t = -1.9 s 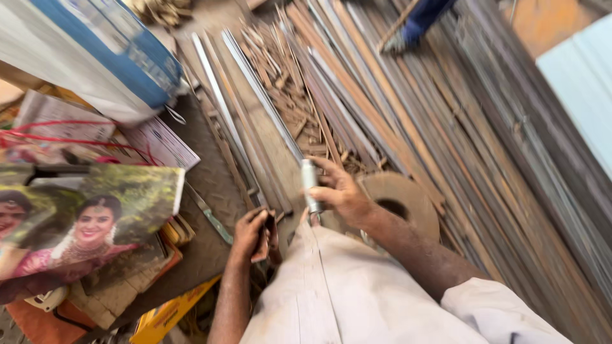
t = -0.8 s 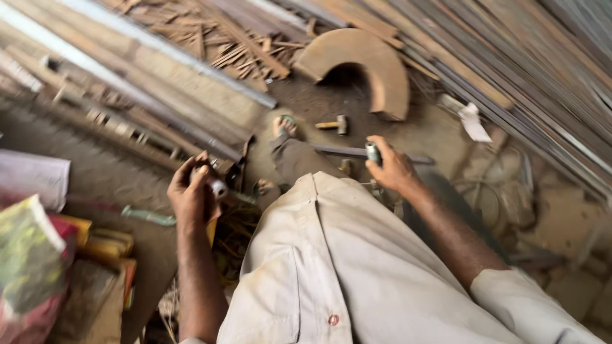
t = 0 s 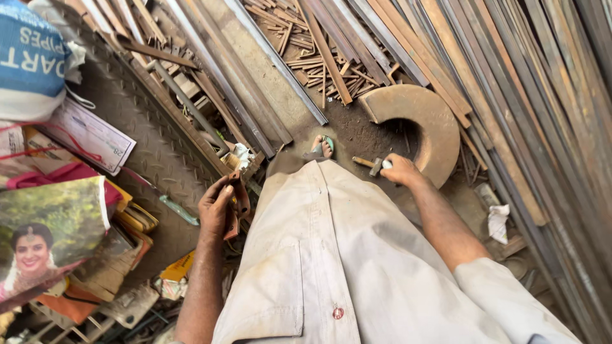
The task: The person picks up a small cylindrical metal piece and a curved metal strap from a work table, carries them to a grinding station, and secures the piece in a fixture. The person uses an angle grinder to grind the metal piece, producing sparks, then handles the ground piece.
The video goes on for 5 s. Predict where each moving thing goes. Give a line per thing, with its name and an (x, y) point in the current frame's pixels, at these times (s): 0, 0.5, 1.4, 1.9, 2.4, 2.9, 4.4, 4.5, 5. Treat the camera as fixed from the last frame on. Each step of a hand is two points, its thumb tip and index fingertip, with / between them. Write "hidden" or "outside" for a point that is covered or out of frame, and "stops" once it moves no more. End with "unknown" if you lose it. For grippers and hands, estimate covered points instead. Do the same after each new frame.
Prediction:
small silver metal cylinder: (386, 165) (389, 112) (377, 5) outside outside outside outside outside outside
reddish curved metal strap clamp: (237, 203) (245, 164) (203, 86) (161, 18) (154, 4) outside outside outside outside
left hand: (230, 188)/(229, 177) (246, 171)/(241, 163) (207, 75)/(181, 67) (168, 7)/(150, 8) outside/(137, 1) outside outside outside outside
right hand: (376, 171)/(380, 157) (373, 104)/(373, 85) outside outside outside outside outside outside outside

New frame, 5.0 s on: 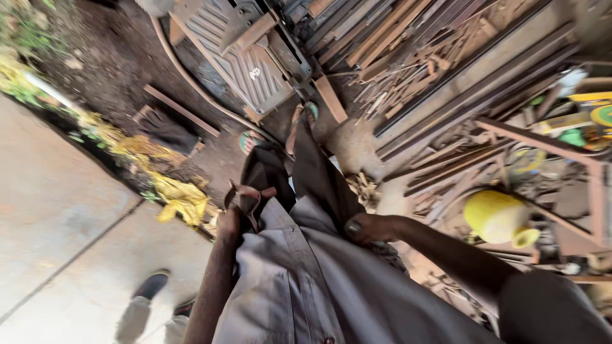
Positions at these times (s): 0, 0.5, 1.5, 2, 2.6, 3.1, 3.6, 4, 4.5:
small silver metal cylinder: (354, 227) (333, 232) (345, 131) (323, 115) (274, 91) (272, 95) (243, 81) (250, 79) (252, 85)
reddish curved metal strap clamp: (247, 204) (249, 206) (269, 102) stops
left hand: (240, 207)/(242, 209) (237, 215)/(236, 208) (258, 104)/(261, 91) (269, 93)/(262, 86) (266, 79)/(277, 86) (267, 87)/(269, 85) (244, 80)/(235, 73) (246, 81)/(238, 71) (254, 90)/(242, 81)
right hand: (354, 244)/(348, 238) (340, 241)/(335, 239) (341, 140)/(345, 138) (315, 111)/(317, 104) (294, 132)/(301, 126) (299, 140)/(302, 133) (287, 127)/(289, 120) (316, 88)/(323, 68) (317, 79)/(326, 63)

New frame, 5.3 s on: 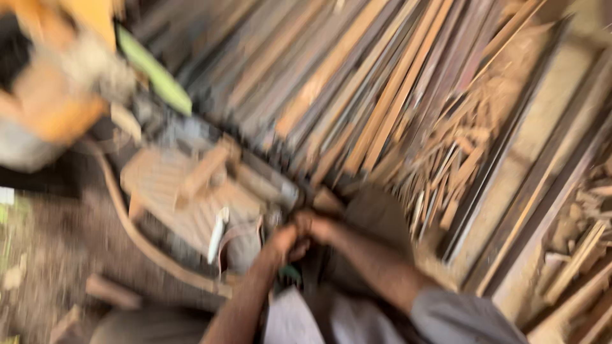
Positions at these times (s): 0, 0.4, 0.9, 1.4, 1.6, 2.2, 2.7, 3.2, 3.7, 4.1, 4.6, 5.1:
small silver metal cylinder: (216, 239) (216, 239) (216, 239) (216, 239) (216, 239) (221, 221) (216, 230) (209, 241) stops
vise screw with handle and jaw: (260, 186) (260, 186) (260, 186) (260, 186) (260, 186) (268, 200) (271, 201) (264, 199) (270, 205) stops
left hand: (309, 221)/(310, 228) (308, 230)/(306, 227) (311, 227)/(299, 223) (302, 256)/(303, 252) (270, 244)/(270, 239) (232, 224)/(224, 219) (236, 225)/(233, 219) (281, 218)/(268, 207) (277, 215)/(272, 205) (273, 206)/(273, 203) (267, 201)/(265, 195) (231, 193)/(229, 180)
right hand: (285, 217)/(291, 224) (286, 204)/(292, 208) (290, 202)/(299, 209) (289, 247)/(291, 237) (292, 251)/(293, 237) (315, 253)/(303, 222) (313, 258)/(308, 233) (304, 236)/(297, 222) (306, 240)/(309, 227) (296, 232)/(302, 221) (307, 239)/(308, 229) (306, 240)/(305, 233)

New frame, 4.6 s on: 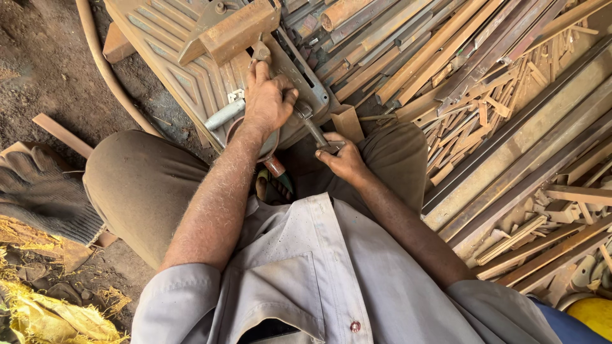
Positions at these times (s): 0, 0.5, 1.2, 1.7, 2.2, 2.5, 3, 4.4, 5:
rusty rectangular metal block: (239, 31) (239, 31) (244, 25) (232, 34) (290, 87) (315, 86) (222, 51) (189, 85) (189, 85)
left hand: (293, 96)/(292, 88) (250, 71)/(253, 54) (231, 58)/(210, 30) (213, 39)/(196, 32) (277, 91)/(266, 69) (317, 97)/(301, 50) (219, 109)/(187, 49) (308, 117)/(288, 100) (306, 123)/(293, 99)
right hand: (316, 152)/(319, 144) (318, 153)/(316, 146) (345, 161)/(360, 132) (340, 158)/(354, 131) (311, 118)/(320, 69) (320, 97)/(334, 68) (267, 100)/(276, 68) (313, 138)/(308, 133) (316, 150)/(314, 141)

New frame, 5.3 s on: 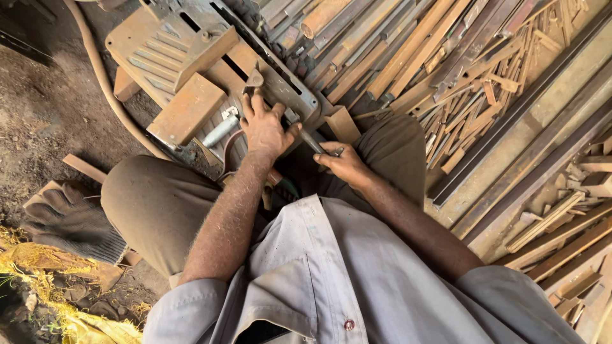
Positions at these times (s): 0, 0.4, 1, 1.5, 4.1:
left hand: (299, 130)/(284, 108) (300, 131)/(286, 106) (274, 117)/(253, 102) (176, 117)/(171, 121) (207, 79)/(210, 85)
right hand: (315, 157)/(314, 148) (320, 158)/(317, 153) (320, 157)/(320, 151) (320, 157)/(321, 151) outside

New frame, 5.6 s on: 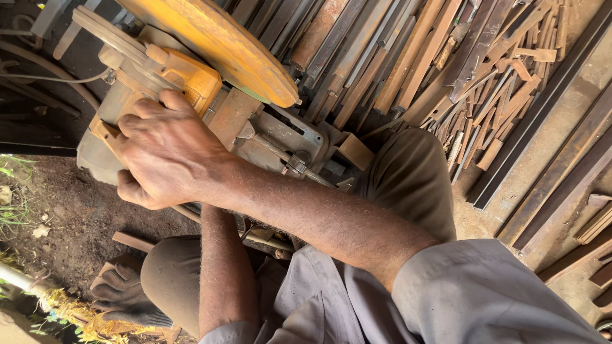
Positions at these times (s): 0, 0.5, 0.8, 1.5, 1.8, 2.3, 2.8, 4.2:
yellow chop saw head with green disc: (182, 72) (189, 74) (192, 74) (192, 75) (191, 75) (193, 76) (200, 80) hidden
left hand: (211, 150)/(215, 150) (211, 149)/(214, 148) (210, 150)/(214, 149) (214, 153)/(217, 152) (215, 152)/(218, 150) (221, 150)/(223, 147) (224, 156)/(226, 153) (220, 154)/(221, 148)
right hand: (126, 172)/(147, 148) (139, 179)/(156, 156) (140, 181)/(156, 158) (138, 180)/(156, 155) (137, 180)/(153, 153) (139, 179)/(156, 156) (149, 184)/(164, 158) unknown

